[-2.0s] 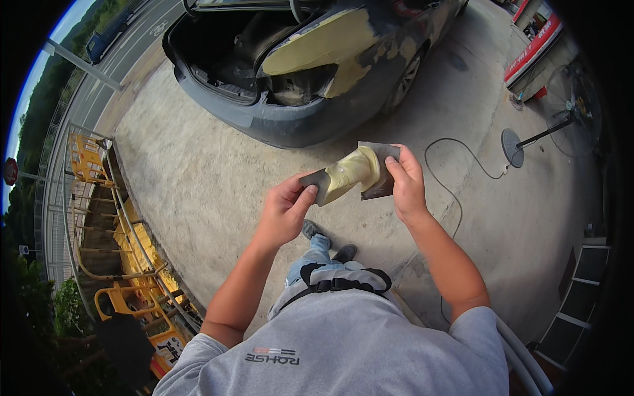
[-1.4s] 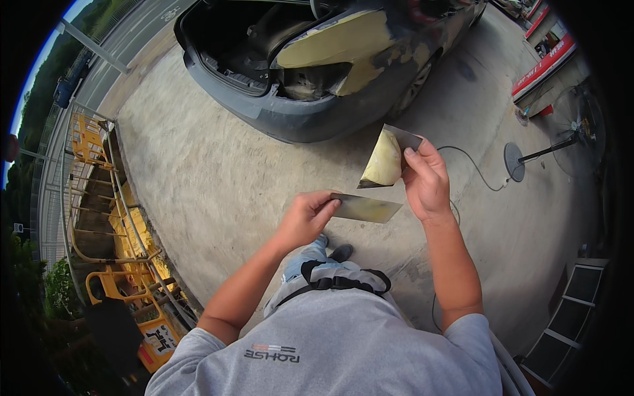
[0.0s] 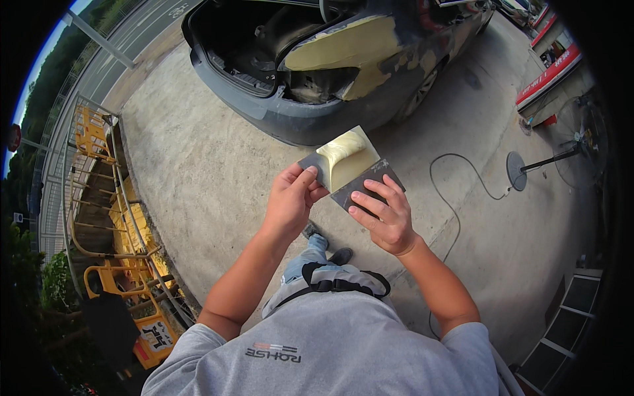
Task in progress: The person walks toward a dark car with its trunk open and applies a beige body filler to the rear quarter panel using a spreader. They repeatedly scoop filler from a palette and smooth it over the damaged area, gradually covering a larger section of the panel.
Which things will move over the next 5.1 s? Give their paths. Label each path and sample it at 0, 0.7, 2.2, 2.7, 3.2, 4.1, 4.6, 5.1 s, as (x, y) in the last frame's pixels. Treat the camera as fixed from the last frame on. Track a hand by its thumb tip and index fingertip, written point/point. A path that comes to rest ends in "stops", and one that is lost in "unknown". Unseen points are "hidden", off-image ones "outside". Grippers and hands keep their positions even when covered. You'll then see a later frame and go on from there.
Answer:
long metal filler spreader: (340, 160) (342, 183) (338, 163) (329, 161) (339, 182) (352, 207) (339, 184) (336, 197)
dark metal filler spreader: (368, 188) (373, 186) (366, 188) (360, 181) (380, 178) (369, 184) (406, 186) (368, 198)
left hand: (313, 167)/(323, 162) (330, 188)/(337, 174) (311, 171)/(319, 166) (304, 172)/(312, 165) (321, 188)/(328, 178) (328, 198)/(327, 201) (316, 184)/(324, 184) (334, 200)/(337, 198)
right hand: (367, 212)/(355, 204) (385, 172)/(378, 161) (364, 216)/(351, 208) (382, 195)/(374, 184) (390, 166)/(382, 158) (384, 185)/(374, 175) (412, 178)/(404, 172) (381, 187)/(374, 176)

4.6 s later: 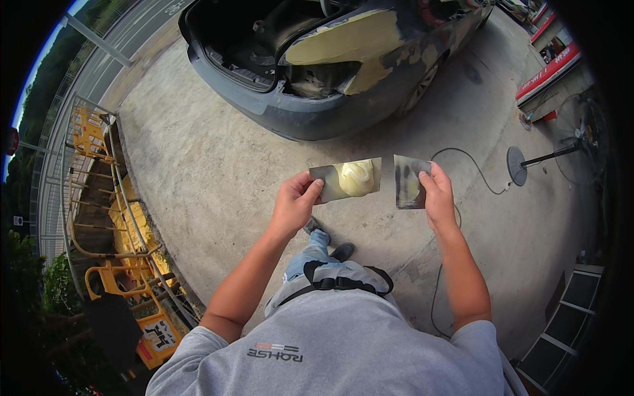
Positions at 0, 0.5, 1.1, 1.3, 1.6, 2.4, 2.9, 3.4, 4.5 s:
long metal filler spreader: (345, 180) (341, 193) (331, 184) (335, 178) (345, 188) (339, 199) (329, 175) (352, 213) (351, 206)
dark metal filler spreader: (412, 182) (374, 194) (383, 182) (377, 188) (369, 188) (379, 215) (368, 225) (389, 163) (395, 193)
left hand: (321, 180)/(329, 180) (340, 196)/(342, 195) (318, 189)/(313, 194) (317, 179)/(318, 185) (336, 191)/(334, 196) (321, 218)/(332, 212) (315, 190)/(323, 183) (325, 204)/(331, 202) (332, 197)/(339, 194)
right hand: (418, 174)/(409, 167) (386, 183)/(379, 172) (398, 175)/(392, 160) (394, 180)/(388, 169) (386, 179)/(380, 168) (382, 198)/(372, 196) (374, 203)/(364, 200) (411, 160)/(401, 152) (408, 195)/(395, 183)

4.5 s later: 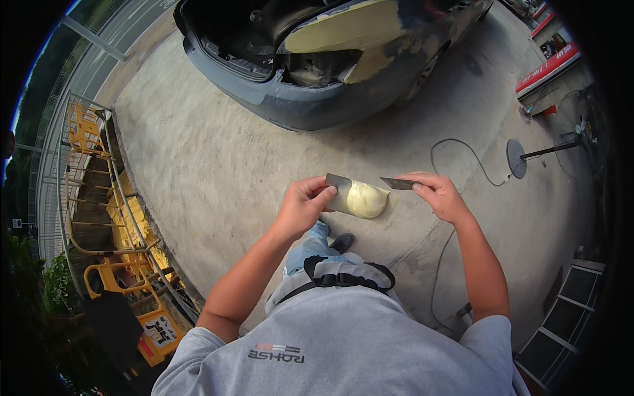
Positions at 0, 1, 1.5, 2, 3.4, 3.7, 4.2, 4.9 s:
long metal filler spreader: (355, 197) (388, 229) (365, 201) (293, 118) (259, 31) (280, 15) (291, 8) (292, 7)
dark metal filler spreader: (399, 184) (384, 175) (406, 197) (376, 177) hidden (334, 76) (300, 29) (298, 12)
left hand: (335, 188)/(341, 185) (375, 205)/(377, 211) (335, 180)/(344, 178) (263, 124)/(269, 116) (230, 32)/(239, 29) (256, 13)/(267, 11) (273, 5)/(283, 5) (278, 4)/(287, 5)
right hand: (413, 186)/(400, 173) (383, 161)/(375, 168) (414, 184)/(403, 180) (388, 174)/(384, 161) (310, 74)/(309, 71) (343, 77)/(347, 72) (287, 35)/(286, 27) (283, 18)/(282, 9)

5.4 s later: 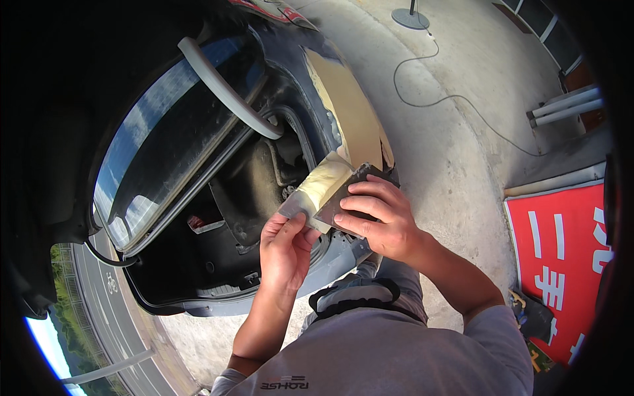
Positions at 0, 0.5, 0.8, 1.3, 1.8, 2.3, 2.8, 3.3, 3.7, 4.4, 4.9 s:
long metal filler spreader: (316, 191) (321, 188) (329, 198) (335, 195) (358, 212) (324, 217) (308, 220) (294, 238) (293, 239) (340, 215) (350, 194)
dark metal filler spreader: (355, 200) (383, 182) (378, 177) (364, 190) (396, 102) (335, 54) (331, 61) (353, 107) (361, 151) (399, 136) (376, 176)
left hand: (296, 213)/(304, 201) (298, 204)/(304, 190) (306, 214)/(310, 193) (334, 208)/(338, 185) (328, 224)/(338, 213) (289, 246)/(299, 234) (270, 252)/(280, 237) (254, 266)/(266, 252) (253, 263)/(263, 252) (304, 217)/(310, 211) (315, 192)/(323, 184)
right hand: (352, 226)/(340, 220) (397, 166)/(383, 156) (390, 157)/(376, 151) (382, 168)/(364, 156) (405, 81)/(388, 81) (333, 44)/(323, 44) (338, 61)/(323, 57) (363, 110)/(345, 98) (374, 162)/(355, 142) (419, 143)/(406, 122) (399, 182)/(373, 172)

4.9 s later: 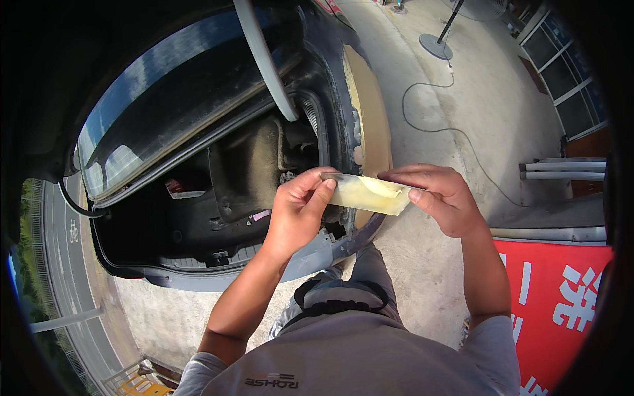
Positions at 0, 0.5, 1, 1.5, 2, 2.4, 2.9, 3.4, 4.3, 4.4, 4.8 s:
long metal filler spreader: (365, 193) (351, 191) (353, 191) (327, 201) (279, 234) (276, 234) (258, 239) (251, 244) (256, 246) (258, 245) (271, 239)
dark metal filler spreader: (398, 182) (396, 180) (392, 181) (419, 98) (355, 46) (360, 55) (369, 88) (378, 136) (363, 213) (361, 220) (361, 246)
left hand: (332, 182)/(339, 177) (313, 180)/(319, 173) (339, 205)/(342, 187) (296, 217)/(299, 205) (250, 258)/(253, 250) (248, 255)/(250, 248) (227, 256)/(233, 250) (220, 257)/(226, 250) (224, 256)/(230, 250) (226, 254)/(233, 249) (237, 247)/(244, 240)
right hand: (418, 194)/(396, 178) (414, 185)/(398, 179) (410, 175)/(399, 162) (432, 90)/(421, 80) (364, 47)/(352, 40) (368, 59)/(355, 51) (382, 94)/(367, 82) (391, 146)/(378, 127) (367, 225)/(365, 205) (363, 232)/(362, 212) (366, 254)/(366, 239)

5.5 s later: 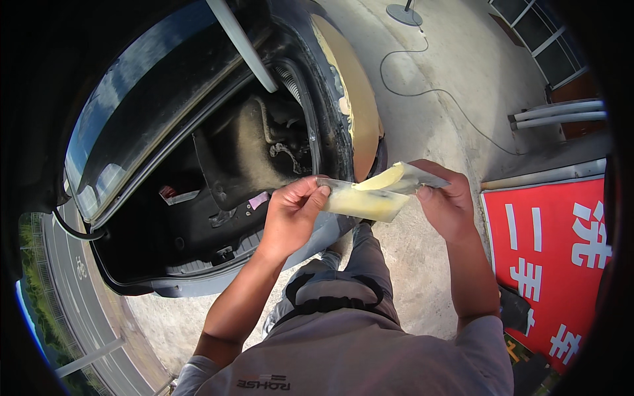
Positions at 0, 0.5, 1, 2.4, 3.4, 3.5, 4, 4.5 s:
long metal filler spreader: (362, 201) (357, 196) (333, 177) (263, 207) (265, 206) (265, 207) (263, 215) (258, 218)
dark metal filler spreader: (404, 179) (436, 149) (410, 178) (323, 16) (336, 37) (339, 40) (354, 68) (365, 103)
left hand: (326, 190)/(331, 194) (317, 187)/(327, 182) (290, 173)/(299, 175) (231, 225)/(232, 222) (233, 225)/(234, 219) (232, 226)/(234, 220) (228, 232)/(229, 226) (220, 236)/(225, 229)
right hand: (421, 189)/(403, 168) (456, 168)/(446, 140) (427, 175)/(413, 167) (330, 18)/(318, 15) (343, 39)/(332, 33) (346, 43)/(334, 37) (363, 69)/(350, 59) (379, 110)/(365, 95)

